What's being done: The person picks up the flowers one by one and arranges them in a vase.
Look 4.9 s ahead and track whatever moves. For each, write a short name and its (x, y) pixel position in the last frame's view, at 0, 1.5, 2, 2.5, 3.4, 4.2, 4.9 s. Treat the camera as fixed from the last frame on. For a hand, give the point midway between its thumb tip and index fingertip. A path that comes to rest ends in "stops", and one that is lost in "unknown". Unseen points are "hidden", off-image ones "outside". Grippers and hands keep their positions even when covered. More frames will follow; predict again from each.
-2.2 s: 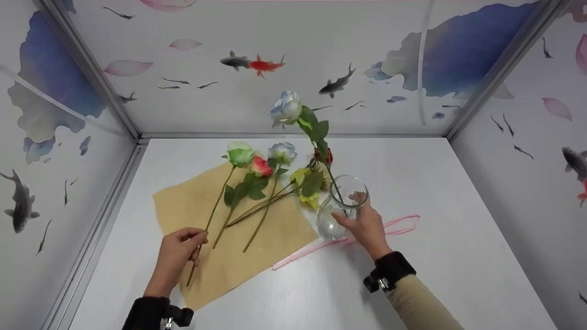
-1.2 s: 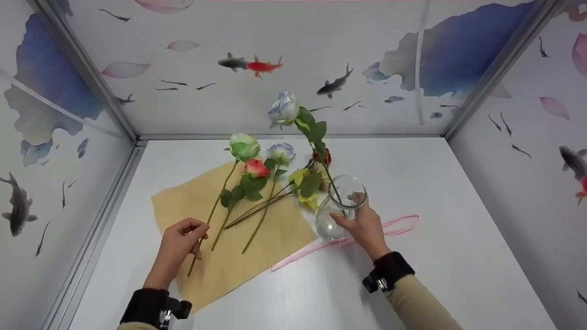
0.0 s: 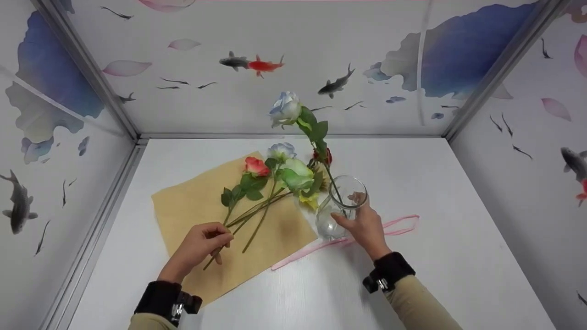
light green rose: (268, 203) (321, 185) (336, 171) (349, 159) (360, 142) (360, 136) (343, 121)
left hand: (238, 238) (294, 216) (308, 207) (322, 198) (342, 181) (347, 176) (345, 163)

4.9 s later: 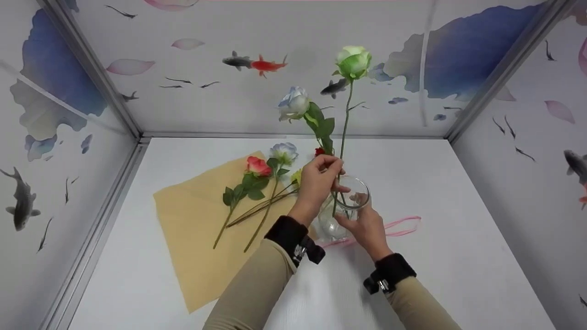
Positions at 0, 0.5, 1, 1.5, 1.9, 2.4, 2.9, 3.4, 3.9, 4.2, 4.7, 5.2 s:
light green rose: (346, 122) (334, 113) (330, 99) (331, 94) (335, 105) (346, 123) (349, 135) (349, 141) (347, 158) (347, 160) (345, 154) (345, 154)
left hand: (347, 164) (340, 155) (339, 146) (341, 142) (343, 152) (348, 165) (346, 176) (348, 180) (347, 184) (348, 185) (345, 179) (326, 184)

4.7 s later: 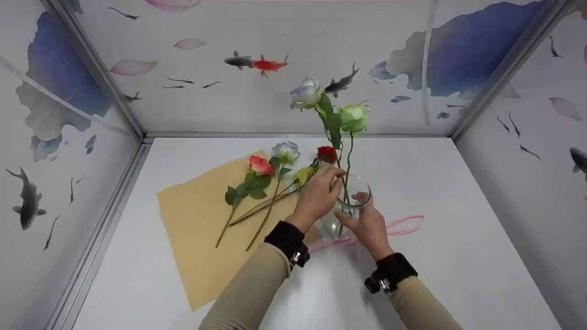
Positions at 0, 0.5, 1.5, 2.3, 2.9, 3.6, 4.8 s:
left hand: (346, 178) (327, 183) (290, 195) (274, 201) (274, 213) (272, 217) (265, 211)

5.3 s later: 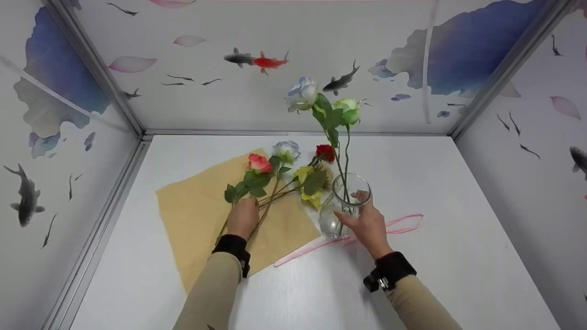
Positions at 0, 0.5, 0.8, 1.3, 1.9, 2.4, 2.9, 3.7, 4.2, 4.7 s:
red carnation: (294, 181) (292, 178) (289, 173) (288, 163) (265, 144) (249, 136) (249, 137) (272, 152) (293, 156) (321, 160)
left hand: (262, 208) (261, 208) (260, 208) (256, 207) (259, 207) (260, 207) (263, 207) (271, 206) (274, 208) (281, 210)

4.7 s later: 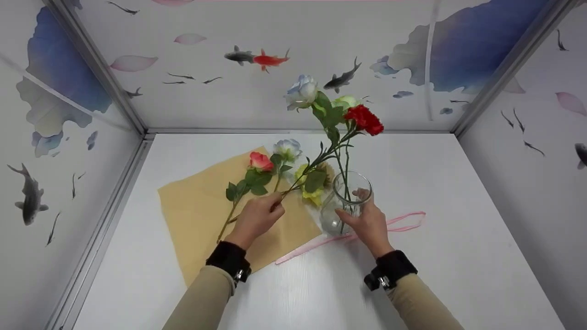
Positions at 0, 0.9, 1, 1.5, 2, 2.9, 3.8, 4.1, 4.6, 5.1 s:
red carnation: (322, 158) (344, 149) (348, 147) (360, 133) (371, 120) (383, 118) (396, 101) (395, 117) (399, 124) (378, 115)
left hand: (282, 208) (304, 201) (308, 200) (322, 192) (337, 186) (350, 176) (363, 168) (361, 173) (357, 180) (351, 188)

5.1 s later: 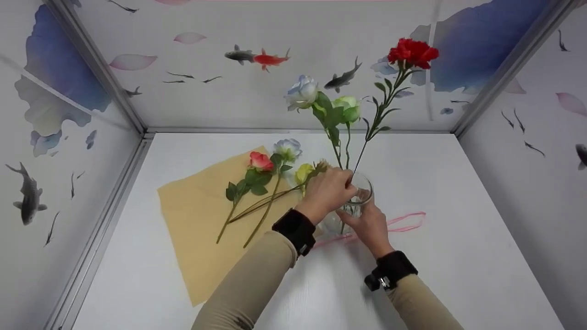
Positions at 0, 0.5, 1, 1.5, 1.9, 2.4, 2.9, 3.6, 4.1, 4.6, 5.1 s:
red carnation: (379, 115) (388, 122) (388, 122) (361, 137) (364, 147) stops
left hand: (351, 189) (352, 188) (352, 190) (353, 185) (354, 185) (345, 184) (329, 190) (297, 190) (283, 189) (279, 191) (278, 193)

